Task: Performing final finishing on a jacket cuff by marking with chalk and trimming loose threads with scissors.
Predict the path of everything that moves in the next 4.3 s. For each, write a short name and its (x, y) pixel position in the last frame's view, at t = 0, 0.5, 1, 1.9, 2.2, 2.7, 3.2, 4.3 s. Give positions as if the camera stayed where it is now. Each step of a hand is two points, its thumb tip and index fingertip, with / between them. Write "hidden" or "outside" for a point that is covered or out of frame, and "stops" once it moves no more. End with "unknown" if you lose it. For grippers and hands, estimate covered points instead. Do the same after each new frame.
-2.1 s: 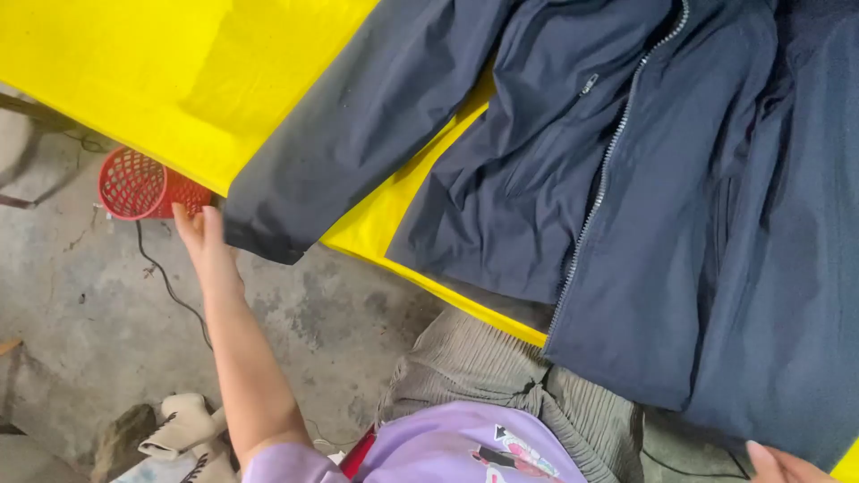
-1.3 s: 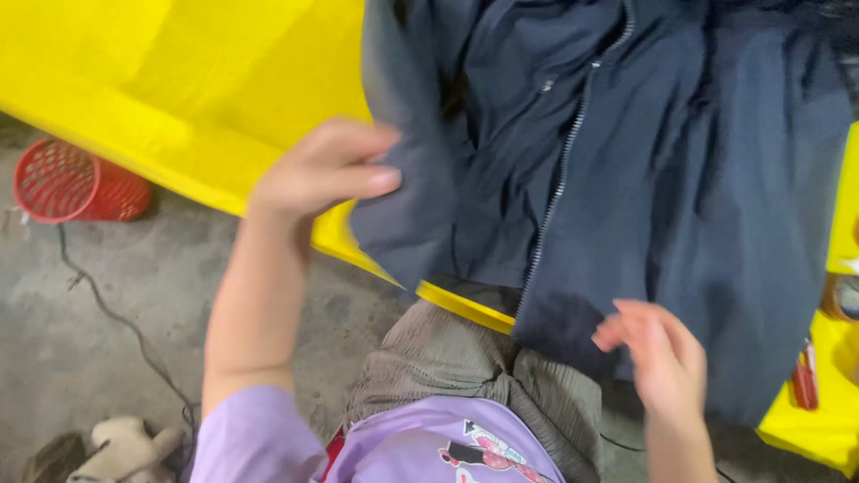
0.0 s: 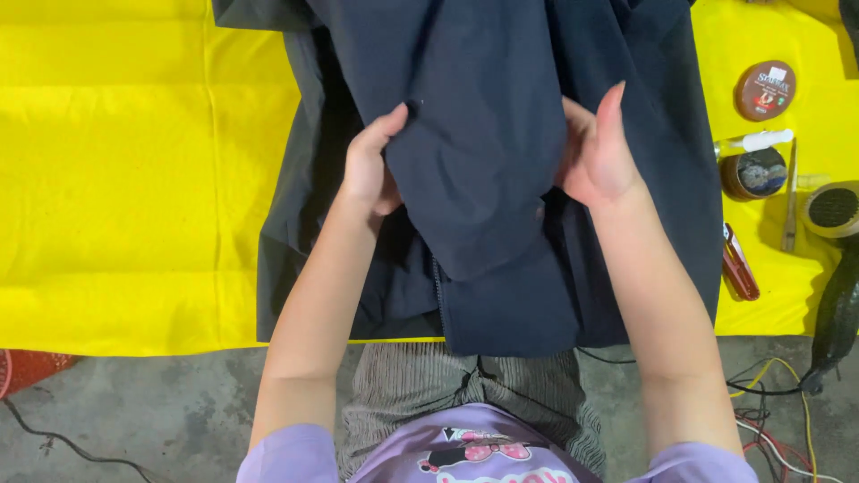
navy jacket: (490, 154) (488, 152) (495, 155) (502, 150) (499, 143) (496, 153) (508, 153) (496, 122)
left hand: (408, 116)/(433, 112) (378, 85)/(372, 82) (456, 56)/outside (457, 215)/(461, 205) (455, 224)/(483, 204) (448, 219)/(463, 188) (442, 225)/(456, 189) (386, 171)/(432, 167)
right hand: (611, 97)/(523, 99) (506, 188)/(490, 176) (529, 200)/(511, 183) (563, 159)/(559, 125) (559, 165)/(556, 131) (556, 195)/(537, 159) (634, 136)/(542, 157) (823, 208)/(821, 198)

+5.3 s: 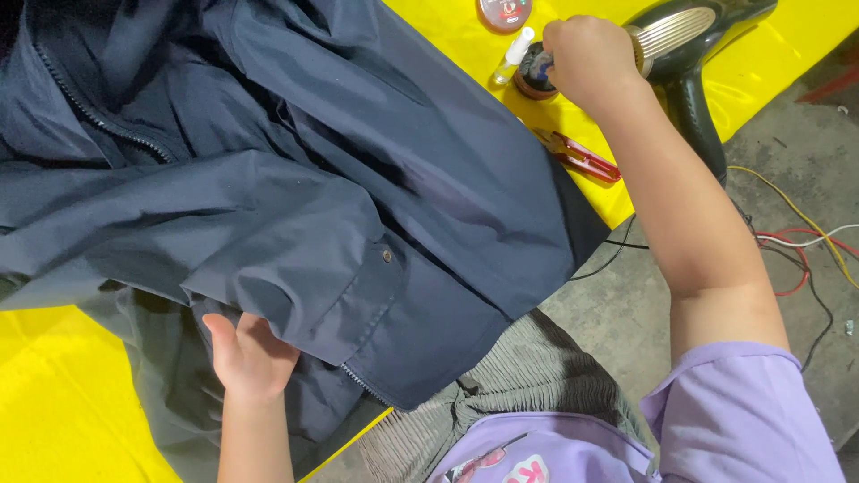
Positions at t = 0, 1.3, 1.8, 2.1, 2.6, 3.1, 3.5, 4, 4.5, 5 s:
navy jacket: (295, 201) (300, 232) (259, 235) (273, 233) (264, 238) (274, 240) (279, 232) (279, 232) (281, 241) (290, 235)
blue-grey cloth wad: (540, 67) (290, 337) (298, 241) (310, 278) (318, 198) (341, 222) (286, 323) (302, 302) (328, 192) (272, 363)
left hand: (208, 318)/(278, 265) (187, 314)/(238, 275) (203, 303)/(211, 271) (214, 298)/(224, 266) (162, 316)/(200, 266) (172, 316)/(211, 265) (190, 310)/(249, 266) (195, 308)/(251, 265) (192, 312)/(254, 268) (214, 309)/(261, 270)
right hand: (558, 62)/(556, 48) (304, 357)/(303, 339) (309, 247)/(289, 250) (308, 308)/(298, 298) (313, 208)/(298, 209) (332, 265)/(333, 259) (295, 329)/(284, 336) (304, 322)/(292, 320) (320, 212)/(314, 210) (277, 379)/(268, 376)

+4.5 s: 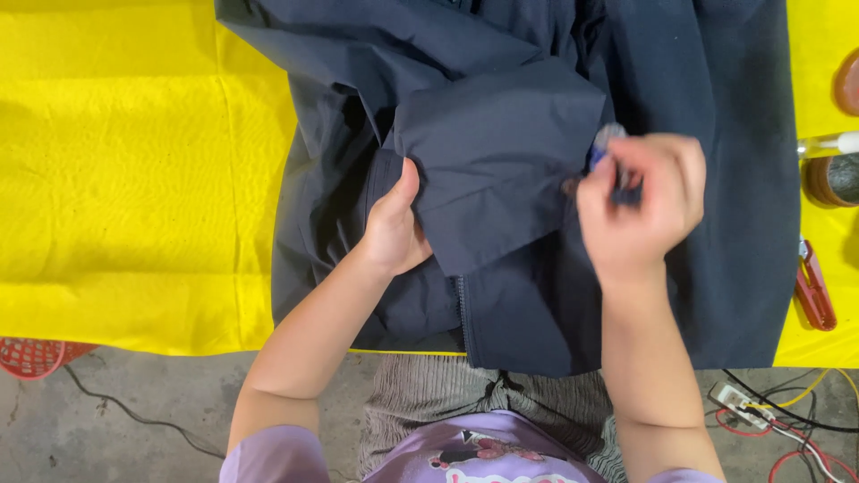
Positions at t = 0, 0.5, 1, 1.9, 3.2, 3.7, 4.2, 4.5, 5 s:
navy jacket: (517, 154) (526, 154) (522, 157) (527, 162) (516, 155) (511, 146) (518, 140) (506, 141) (504, 148)
blue-grey cloth wad: (608, 145) (431, 252) (682, 184) (857, 215) (848, 218) stops
small white-topped spray bottle: (832, 144) (832, 144) (832, 144) (832, 144) (706, 211) hidden hidden hidden hidden
left hand: (401, 159)/(468, 158) (418, 170)/(469, 164) (385, 160)/(453, 141) (410, 175)/(440, 143) (393, 168)/(438, 149) (393, 165)/(449, 143) (387, 167)/(441, 143) (363, 159)/(419, 138) (346, 158)/(400, 128)
right hand: (598, 161)/(599, 156) (442, 274)/(438, 267) (701, 185)/(704, 182) (847, 224)/(853, 230) (772, 203)/(764, 178) (427, 258)/(477, 269) (458, 228)/(501, 251) (520, 166)/(555, 207) (575, 164)/(612, 205)

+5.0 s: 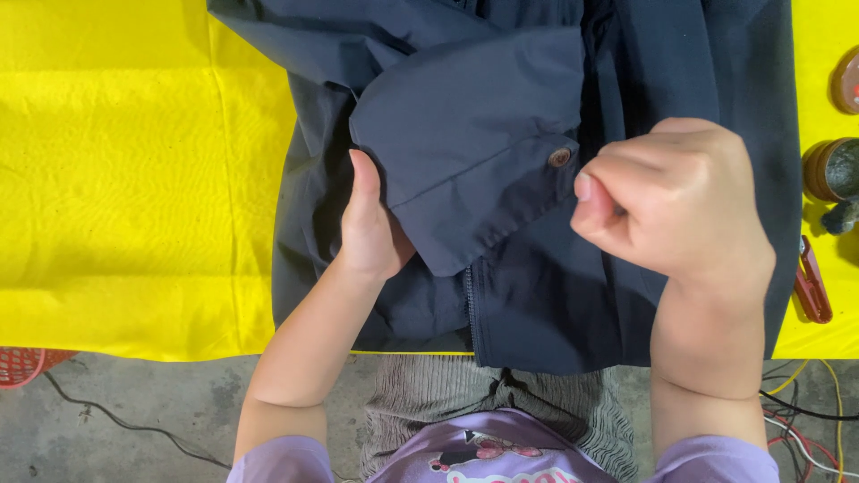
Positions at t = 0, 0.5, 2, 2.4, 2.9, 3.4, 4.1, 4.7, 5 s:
navy jacket: (517, 148) (518, 153) (506, 156) (528, 158) (550, 165) (549, 165) (549, 179) stops
small white-topped spray bottle: hidden hidden hidden (727, 125) outside (838, 128) stops
left hand: (357, 159)/(407, 126) (354, 157)/(429, 130) (374, 165)/(418, 131) (371, 162)/(416, 136) (383, 163)/(419, 124) (371, 170)/(418, 115) (341, 195)/(434, 146) (385, 217)/(441, 170) (372, 198)/(439, 167)
right hand: (595, 166)/(632, 206) (504, 232)/(551, 258) (544, 163)/(583, 202) (700, 121)/(702, 123) (848, 88)/outside outside (801, 268)/(816, 251) (790, 272)/(816, 245) unknown

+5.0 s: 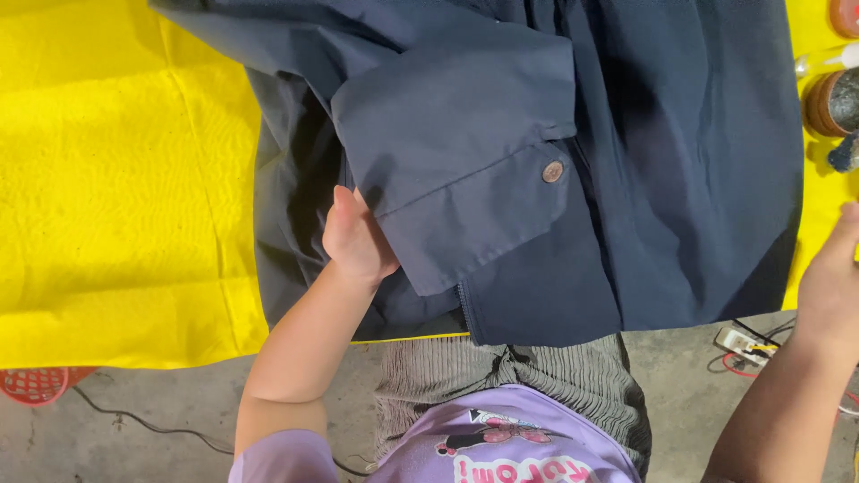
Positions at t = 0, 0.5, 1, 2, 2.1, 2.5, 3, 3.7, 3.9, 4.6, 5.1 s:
navy jacket: (517, 148) (515, 151) (531, 137) (532, 129) (533, 133) (530, 133) (509, 120) (497, 127) (496, 126) (492, 127) (476, 126)
blue-grey cloth wad: (846, 153) (846, 153) (846, 153) outside outside outside (470, 219) (548, 186) (554, 176) (455, 226) (525, 163)
red thread snips: (817, 211) (823, 201) (840, 187) (822, 209) stops
left hand: (339, 188)/(409, 148) (357, 192)/(411, 147) (352, 196)/(405, 133) (369, 201)/(419, 142) (371, 205)/(420, 145) (384, 203)/(425, 147) (418, 178)/(391, 132) (375, 157)/(382, 121) (389, 163)/(393, 125) (371, 141)/(391, 115) (358, 138)/(390, 111)

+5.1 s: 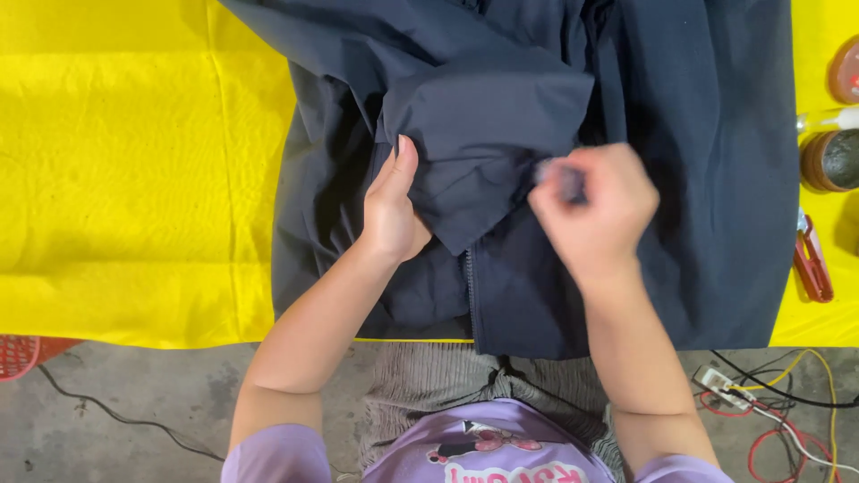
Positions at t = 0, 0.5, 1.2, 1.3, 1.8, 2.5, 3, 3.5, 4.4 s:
navy jacket: (517, 141) (534, 153) (538, 171) (540, 165) (545, 161) (539, 166) (538, 164) (544, 174) (542, 172)
blue-grey cloth wad: (560, 180) (724, 181) (837, 207) (843, 205) outside stops
left hand: (407, 140)/(432, 119) (411, 136)/(456, 131) (418, 164)/(471, 143) (415, 162)/(473, 146) (398, 147)/(472, 152) (399, 156)/(466, 156) (414, 162)/(465, 151) (456, 187)/(428, 210) (478, 277)/(456, 157)
right hand: (553, 166)/(559, 168) (726, 183)/(778, 172) (841, 208)/outside outside (590, 258)/(587, 247) (584, 283)/(588, 285) (612, 228)/(578, 231) (624, 249)/(609, 237) (626, 126)/(623, 132)

